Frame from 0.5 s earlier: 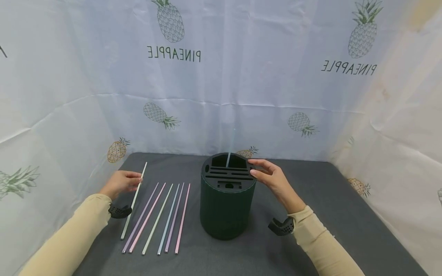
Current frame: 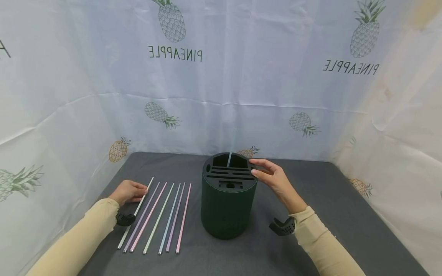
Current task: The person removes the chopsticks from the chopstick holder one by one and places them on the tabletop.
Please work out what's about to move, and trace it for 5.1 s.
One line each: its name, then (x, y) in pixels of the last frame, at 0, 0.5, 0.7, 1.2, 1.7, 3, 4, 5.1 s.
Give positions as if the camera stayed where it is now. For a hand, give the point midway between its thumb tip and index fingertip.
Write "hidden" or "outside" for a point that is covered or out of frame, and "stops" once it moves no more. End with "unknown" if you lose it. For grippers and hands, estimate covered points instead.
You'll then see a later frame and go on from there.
light blue chopstick: (229, 161) (229, 161) (229, 161) (229, 161) (229, 161) (230, 161) (166, 113) (125, 210)
left hand: (143, 194) (144, 196) (144, 197) (145, 197) (166, 153) (234, 146) (154, 85) (133, 186)

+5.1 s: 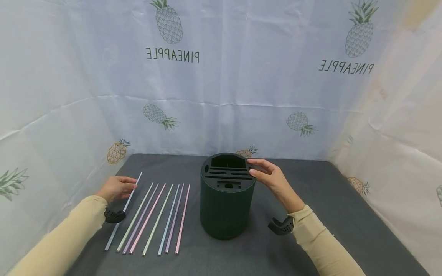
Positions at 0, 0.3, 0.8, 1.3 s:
light blue chopstick: (124, 210) (126, 215) (128, 217) (129, 218)
left hand: (132, 187) (136, 193) (138, 197) (139, 198)

